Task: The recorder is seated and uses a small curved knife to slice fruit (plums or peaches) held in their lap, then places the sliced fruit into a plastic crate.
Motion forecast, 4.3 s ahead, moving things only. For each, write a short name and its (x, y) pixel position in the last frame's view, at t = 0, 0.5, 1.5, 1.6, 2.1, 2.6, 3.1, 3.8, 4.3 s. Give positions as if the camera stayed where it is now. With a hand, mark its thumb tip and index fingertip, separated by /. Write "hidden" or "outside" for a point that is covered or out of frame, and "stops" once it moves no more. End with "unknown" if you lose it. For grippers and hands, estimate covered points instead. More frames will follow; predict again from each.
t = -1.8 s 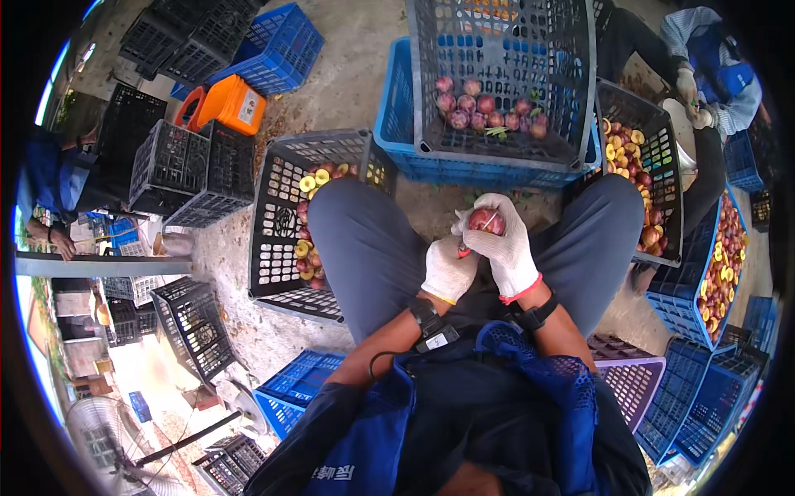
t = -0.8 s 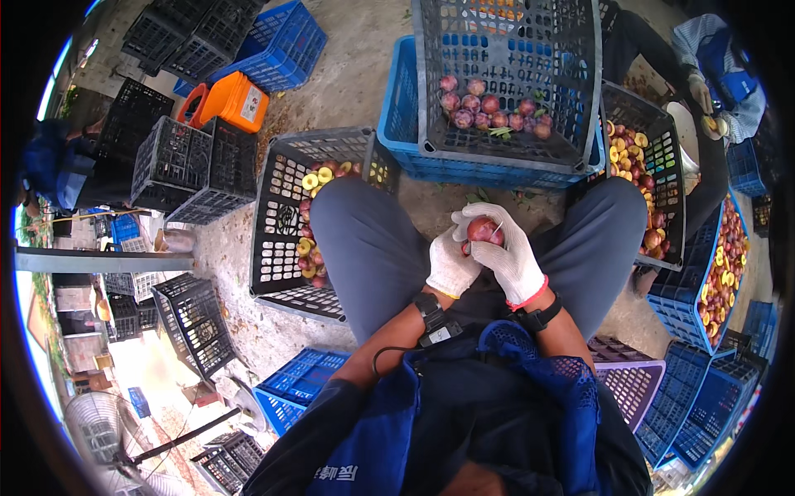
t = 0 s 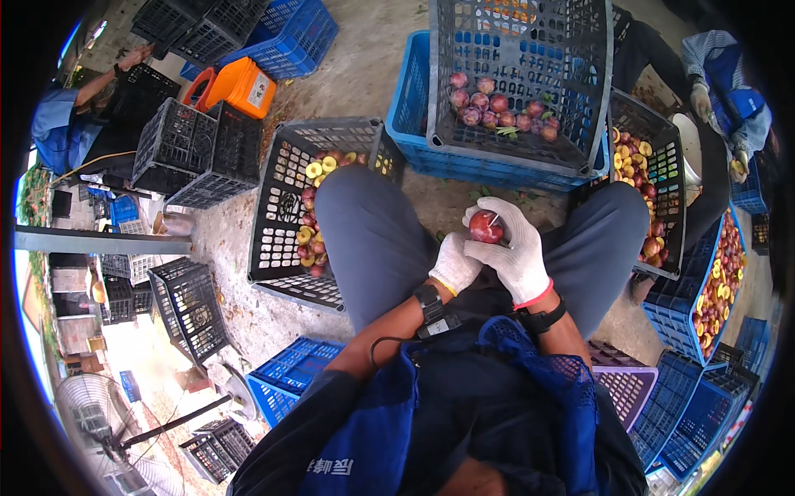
small curved knife with red handle: (489, 224) (468, 227) (463, 186) (463, 186) (440, 200) (449, 187) (435, 186) (439, 192) (432, 193)
red plum: (486, 227) (545, 196) hidden hidden hidden (469, 214) (462, 213) (465, 221) (459, 220)
yellow-fleshed plum half: hidden hidden hidden hidden hidden (490, 200) (483, 218) (472, 225) (479, 217)
left hand: (486, 243)/(487, 242) (485, 244)/(481, 245) (470, 181)/(463, 198) (470, 185)/(465, 200) (462, 207)/(475, 205) (468, 192)/(476, 208) (458, 190)/(462, 207) stops
right hand: (470, 253)/(481, 209) (530, 207)/(544, 180) (481, 181)/(474, 188) (478, 183)/(474, 191) (459, 199)/(466, 200) (495, 175)/(487, 190) (473, 200)/(474, 206) (467, 200)/(467, 209) (464, 210)/(466, 213)

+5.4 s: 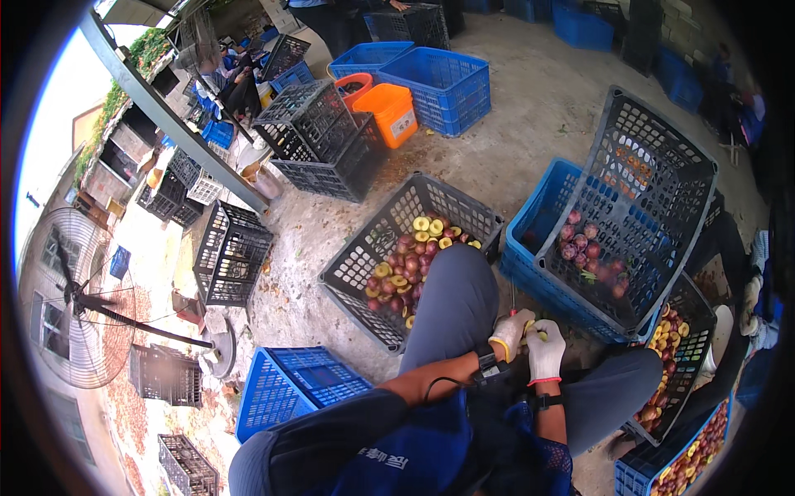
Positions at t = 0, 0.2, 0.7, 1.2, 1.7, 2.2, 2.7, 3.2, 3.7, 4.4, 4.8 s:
small curved knife with red handle: (513, 308) (517, 304) (510, 293) (522, 294) (522, 297) (526, 297) (535, 296) (536, 295) (532, 296) (540, 302) (537, 296)
red plum: (529, 329) (528, 333) (527, 314) (536, 317) (536, 315) (542, 314) (544, 323) (542, 324) (598, 322) hidden hidden
yellow-fleshed plum half: (542, 335) (539, 336) (567, 327) (698, 355) hidden hidden hidden hidden hidden hidden hidden
left hand: (532, 311)/(530, 322) (533, 316)/(531, 325) (526, 298)/(531, 312) (538, 304)/(540, 314) (534, 298)/(538, 313) (537, 297)/(549, 312) (546, 302)/(545, 321) (543, 297)/(545, 315) (541, 299)/(545, 318) (550, 313)/(544, 319) (547, 304)/(540, 311)
right hand: (533, 329)/(533, 329) (530, 331)/(530, 330) (577, 316)/(577, 313) (708, 348)/(709, 345) (705, 339)/(708, 339) (602, 325)/(610, 310) (542, 330)/(555, 315) (534, 335)/(546, 315) (603, 327)/(604, 312) (583, 257)/(584, 247) (569, 254)/(563, 247)

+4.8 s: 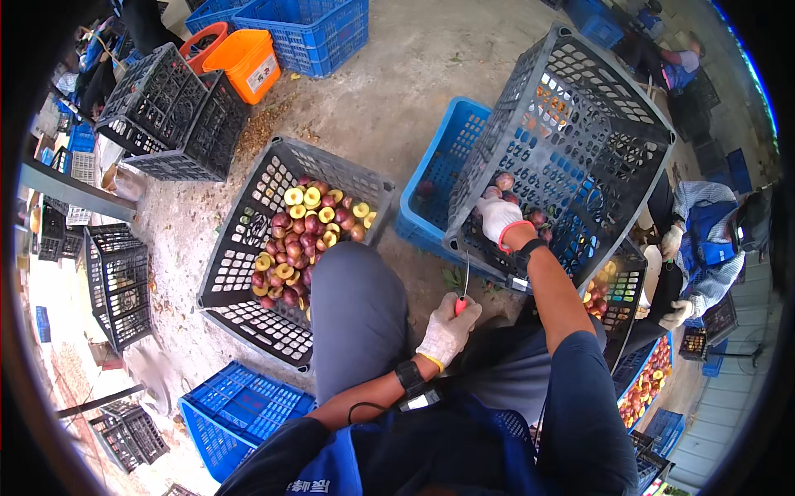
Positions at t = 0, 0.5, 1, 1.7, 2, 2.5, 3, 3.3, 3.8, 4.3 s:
small curved knife with red handle: (463, 294) (460, 294) (475, 300) (489, 333) (490, 336) (487, 333) (487, 317) (463, 329) (481, 349) (470, 343)
purple-red plum: (494, 232) (509, 266) (527, 311) (495, 346) (496, 344) (490, 345) (483, 321) (486, 334) (514, 340) (502, 346)
left hand: (477, 304)/(470, 311) (474, 308)/(468, 314) (481, 312)/(472, 312) (481, 343)/(477, 360) (483, 344)/(479, 362) (486, 348)/(472, 353) (484, 340)/(473, 340) (463, 330)/(461, 358) (488, 363)/(476, 366) (476, 353)/(468, 349)
right hand: (490, 219)/(480, 211) (492, 220)/(490, 213) (553, 302)/(531, 295) (525, 335)/(493, 339) (526, 333)/(494, 338) (507, 339)/(492, 339) (474, 328)/(476, 322) (483, 343)/(481, 331) (548, 348)/(522, 328) (526, 356)/(505, 335)

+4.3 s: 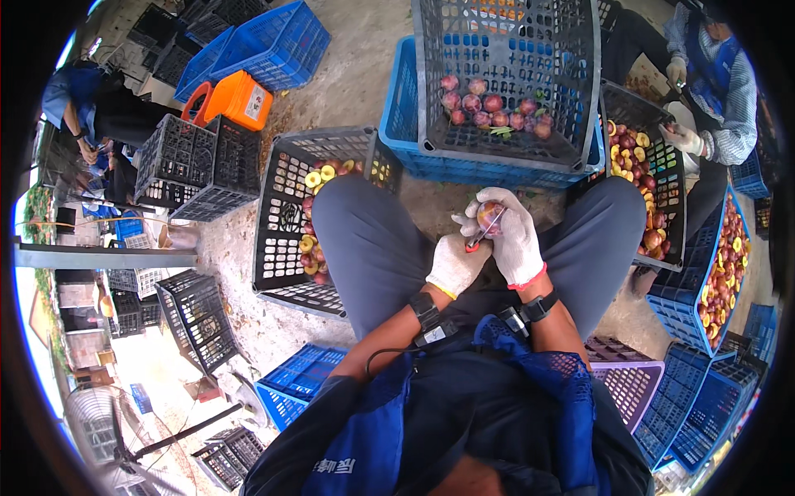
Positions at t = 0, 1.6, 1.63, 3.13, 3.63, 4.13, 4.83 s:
small curved knife with red handle: (479, 237) (472, 235) (475, 236) (477, 245) (427, 215) (428, 209) (452, 197)
purple-red plum: (491, 217) (482, 220) (485, 221) (503, 224) (493, 220) (460, 229) hidden
left hand: (488, 245)/(482, 246) (484, 245)/(484, 243) (484, 244)/(485, 242) (487, 257)/(484, 262) (461, 218)/(466, 223) (448, 209)/(456, 217) (457, 202)/(452, 213)
right hand: (508, 212)/(483, 201) (465, 240)/(469, 206) (466, 240)/(469, 209) (482, 249)/(504, 207) (483, 226)/(486, 203) (451, 246)/(456, 215) (470, 203)/(457, 205)

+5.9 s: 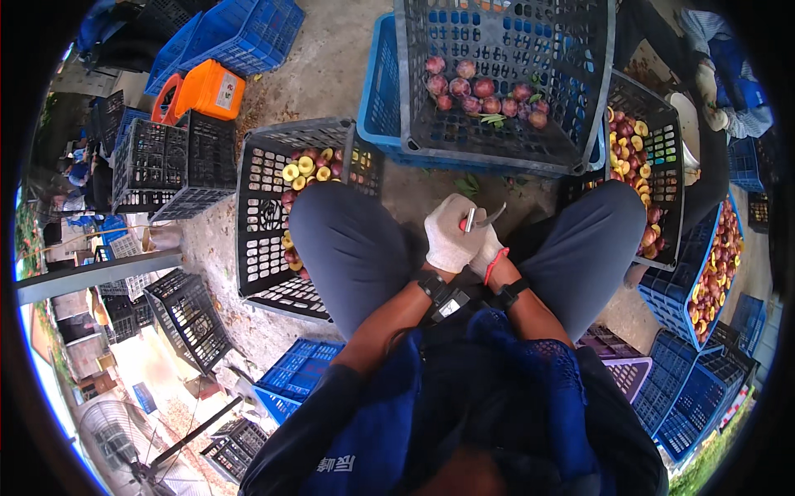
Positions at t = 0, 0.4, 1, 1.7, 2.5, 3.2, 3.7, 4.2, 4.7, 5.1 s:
small curved knife with red handle: (479, 222) (392, 194) (387, 212) (210, 237) (315, 132) (350, 120) (437, 208) (454, 246) (385, 206) (436, 231)
purple-red plum: hidden (440, 221) (429, 239) hidden hidden hidden hidden hidden hidden hidden
yellow-fleshed plum half: hidden (458, 234) (538, 199) (695, 203) hidden hidden hidden hidden hidden hidden
dark red plum: (466, 68) (466, 68) (466, 68) (466, 68) (460, 67) (473, 74) (489, 213) (466, 240) (466, 246) (489, 231)
left hand: (480, 214)/(475, 216) (443, 206)/(442, 207) (417, 211)/(422, 220) (220, 226)/(229, 236) (343, 116)/(354, 132) (380, 118)/(386, 133) (463, 220)/(459, 217) (453, 249)/(449, 241) (421, 215)/(416, 218) (461, 255)/(461, 252)
right hand: (456, 227)/(449, 223) (448, 235)/(449, 213) (567, 178)/(533, 169) (730, 183)/(725, 169) (445, 67)/(460, 65) (455, 94)/(453, 58) (482, 237)/(485, 202) (466, 252)/(462, 234) (456, 271)/(466, 241) (468, 272)/(484, 222)

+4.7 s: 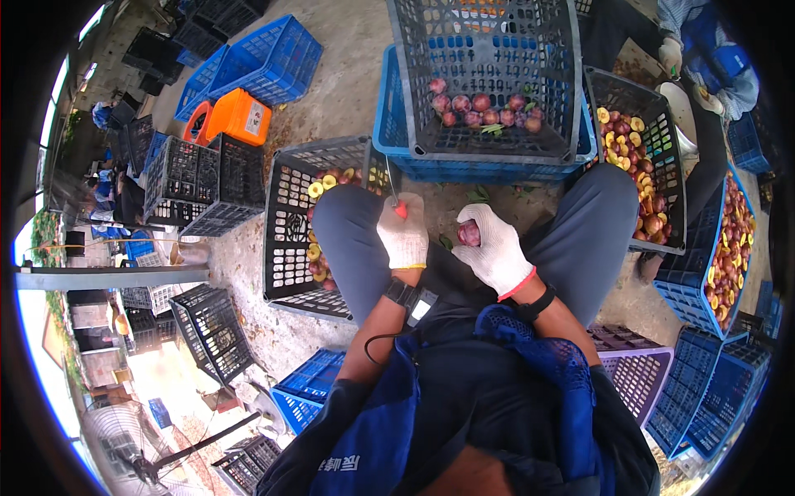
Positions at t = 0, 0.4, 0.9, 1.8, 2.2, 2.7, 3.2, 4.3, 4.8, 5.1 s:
small curved knife with red handle: (395, 196) (439, 214) (462, 226) (459, 213) (467, 213) (467, 203) (444, 210) hidden (474, 214) (473, 213)
dark red plum: (470, 233) (489, 216) (475, 226) (469, 211) (469, 207) (469, 204) (476, 196) (483, 204) (475, 205) (472, 212)
left hand: (426, 202)/(423, 207) (462, 235)/(462, 233) (472, 252)/(472, 248) (476, 245)/(476, 237) (472, 238)/(473, 235) (472, 234)/(473, 234) (465, 225)/(468, 232) (473, 223)/(471, 229) (470, 224)/(471, 227) (469, 236)/(468, 239)
right hand: (459, 251)/(465, 222) (467, 246)/(478, 201) (453, 250)/(465, 219) (448, 231)/(460, 210) (449, 219)/(462, 207) (454, 212)/(460, 204) (484, 190)/(478, 181) (459, 218)/(470, 197) (461, 218)/(461, 193) (462, 227)/(466, 199)

